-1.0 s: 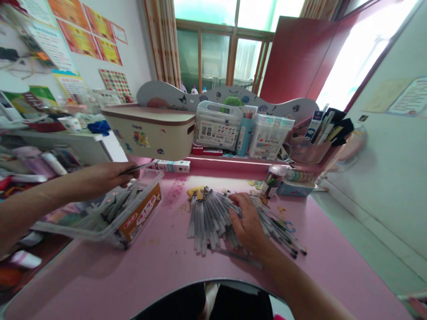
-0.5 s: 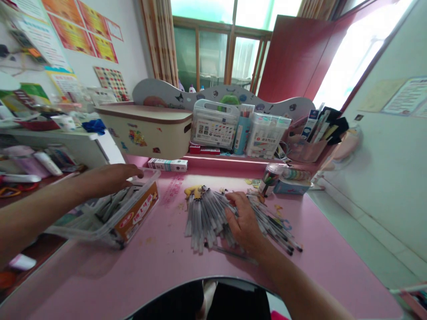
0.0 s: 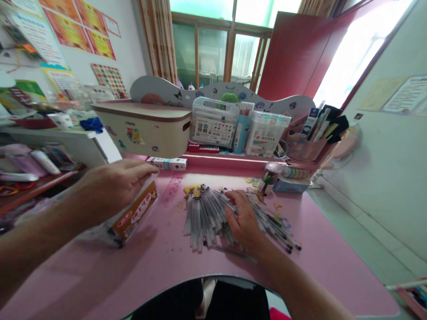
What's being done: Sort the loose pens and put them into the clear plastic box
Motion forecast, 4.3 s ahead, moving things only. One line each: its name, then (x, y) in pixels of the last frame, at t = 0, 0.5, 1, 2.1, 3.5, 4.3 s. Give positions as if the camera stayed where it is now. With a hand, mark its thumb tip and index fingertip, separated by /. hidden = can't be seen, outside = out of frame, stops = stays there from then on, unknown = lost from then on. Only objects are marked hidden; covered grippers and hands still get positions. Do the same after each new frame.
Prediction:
gray gel pen: (187, 218) (187, 218) (187, 217) (209, 195) (206, 221) (206, 200)
left hand: (148, 175)/(157, 171) (188, 213)/(187, 208) (177, 216)/(183, 203) (222, 202)/(223, 204) (217, 217)/(229, 214) (219, 199)/(224, 200)
right hand: (228, 207)/(224, 196) (229, 207)/(224, 196) (228, 207)/(222, 199) (222, 208)/(211, 209) (229, 196)/(236, 213) (231, 197)/(233, 211)

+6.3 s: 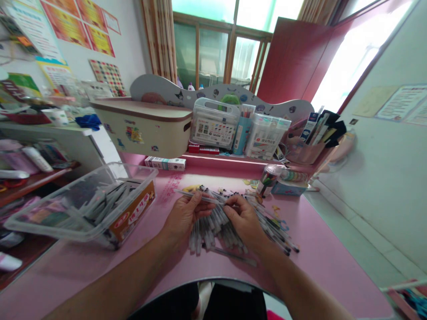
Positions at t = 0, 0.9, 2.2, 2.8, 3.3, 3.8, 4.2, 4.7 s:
gray gel pen: (202, 199) (198, 202) (204, 214) (161, 195) (129, 180) hidden hidden hidden
gray gel pen: hidden hidden hidden (186, 220) (186, 220) (186, 220) (186, 205) (214, 193)
left hand: (206, 191)/(207, 197) (208, 197)/(207, 194) (211, 209)/(213, 207) unknown
right hand: (224, 210)/(226, 209) (226, 204)/(226, 213) (231, 207)/(228, 198) (228, 209)/(227, 199) (229, 207)/(228, 198) (230, 206)/(228, 198) (229, 209)/(225, 200) (224, 209)/(220, 202)

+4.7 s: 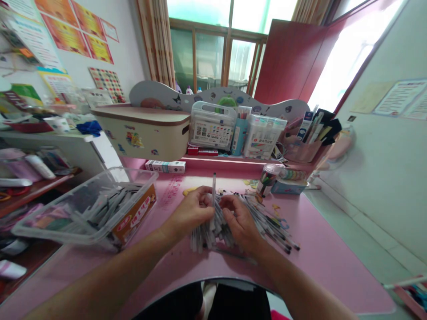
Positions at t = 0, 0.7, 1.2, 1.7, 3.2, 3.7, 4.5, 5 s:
gray gel pen: (214, 194) (211, 200) (210, 198) (199, 215) (206, 200) (205, 198) (198, 198) (213, 222)
left hand: (215, 210)/(215, 194) (220, 203)/(218, 201) (219, 200)/(217, 199) (214, 202)/(214, 196) (214, 194)/(218, 199) (208, 190)/(213, 197) (205, 191)/(205, 190) (219, 209)/(225, 206)
right hand: (224, 210)/(220, 203) (221, 215)/(213, 218) (217, 210)/(216, 220) (231, 196)/(227, 208) (227, 201)/(228, 214) (229, 212)/(230, 204) unknown

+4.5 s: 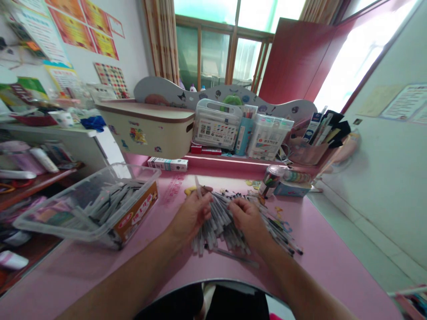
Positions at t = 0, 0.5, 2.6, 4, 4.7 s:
gray gel pen: (200, 197) (215, 222) hidden hidden hidden
gray gel pen: hidden hidden hidden (200, 213) (214, 199)
left hand: (207, 190)/(208, 189) (220, 209)/(227, 206) unknown

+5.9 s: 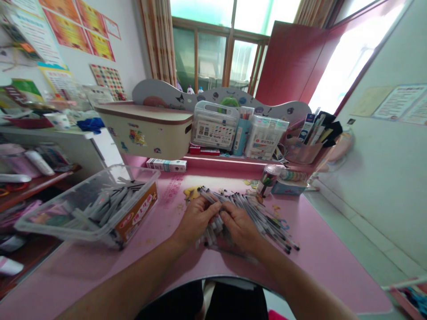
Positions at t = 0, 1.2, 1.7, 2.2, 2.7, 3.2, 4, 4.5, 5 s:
gray gel pen: (211, 200) (208, 200) (208, 199) (209, 198) (209, 197) (209, 197) (179, 189) (206, 212) (213, 218)
left hand: (224, 203)/(219, 207) (216, 207)/(221, 195) (214, 193)/(217, 196) (213, 193)/(216, 196) (212, 193)/(214, 196) (212, 193)/(215, 196) (178, 179)/(179, 181) (210, 198)/(210, 204) (216, 212)/(220, 206)
right hand: (221, 212)/(214, 217) (234, 194)/(239, 213) (229, 201)/(230, 210) (230, 201)/(229, 203) (232, 198)/(229, 211) (228, 201)/(229, 211) (231, 201)/(236, 207) (232, 213)/(227, 204) (222, 213)/(215, 209)

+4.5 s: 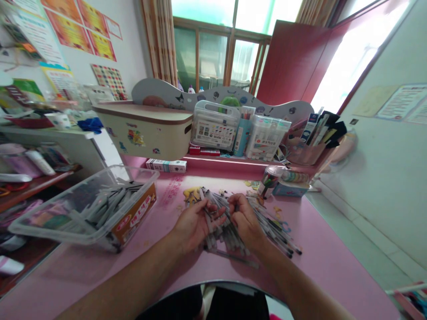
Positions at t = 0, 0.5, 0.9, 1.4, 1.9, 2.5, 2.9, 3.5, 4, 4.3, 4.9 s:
gray gel pen: (206, 213) (213, 220) (211, 216) (155, 172) (138, 169) hidden hidden hidden hidden hidden hidden
gray gel pen: hidden hidden hidden (182, 231) (182, 231) (182, 231) (177, 226) (207, 200) (207, 207) stops
left hand: (210, 199)/(210, 205) (216, 213)/(221, 208) (216, 207)/(219, 205) (156, 184)/(164, 180) (132, 171)/(141, 171) (182, 221)/(181, 223) (175, 227)/(182, 211) (225, 205)/(223, 210) (221, 207)/(219, 212) (220, 208)/(217, 215) (219, 208)/(215, 216)
right hand: (233, 215)/(227, 205) (223, 215)/(215, 211) (232, 207)/(223, 202) (234, 208)/(229, 202) (234, 208)/(228, 201) (232, 209)/(226, 204) (232, 210)/(226, 205) (219, 219)/(212, 208) (220, 217)/(215, 223) stops

